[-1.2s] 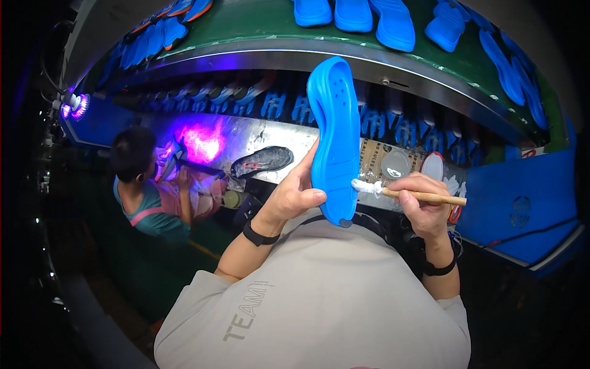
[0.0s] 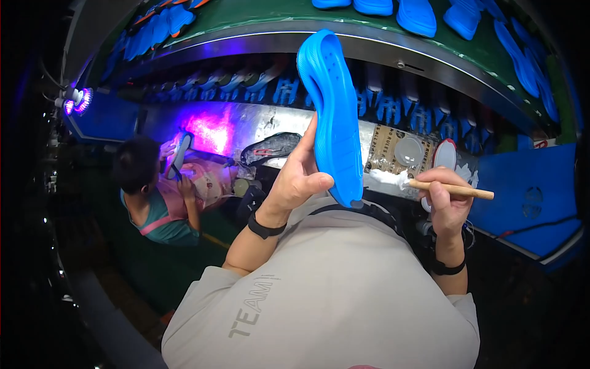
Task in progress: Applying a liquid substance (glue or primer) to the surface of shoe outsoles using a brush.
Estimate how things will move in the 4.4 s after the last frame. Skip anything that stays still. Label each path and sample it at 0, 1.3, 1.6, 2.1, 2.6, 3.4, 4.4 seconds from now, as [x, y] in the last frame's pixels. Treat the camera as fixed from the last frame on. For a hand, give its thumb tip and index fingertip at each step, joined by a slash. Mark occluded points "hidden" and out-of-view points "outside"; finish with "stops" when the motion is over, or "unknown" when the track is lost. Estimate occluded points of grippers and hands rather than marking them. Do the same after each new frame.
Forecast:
blue shoe outsole: [336, 118] [348, 124] [343, 124] [347, 125] hidden hidden hidden
wooden-handled brush with white tip: [431, 185] [419, 191] [425, 194] [442, 184] [438, 174] [436, 158] [432, 152]
blue shoe outsole: [179, 20] [179, 20] [179, 20] [179, 20] [179, 20] [170, 43] [334, 146]
left hand: [331, 181]/[328, 114] [343, 194]/[336, 119] [337, 177]/[335, 120] [326, 153]/[348, 132] outside [155, 71]/[162, 73] [321, 159]/[336, 141]
right hand: [432, 184]/[421, 180] [412, 196]/[404, 188] [429, 195]/[416, 190] [449, 182]/[439, 176] [452, 175]/[442, 169] [433, 157]/[430, 154] [426, 150]/[422, 146]

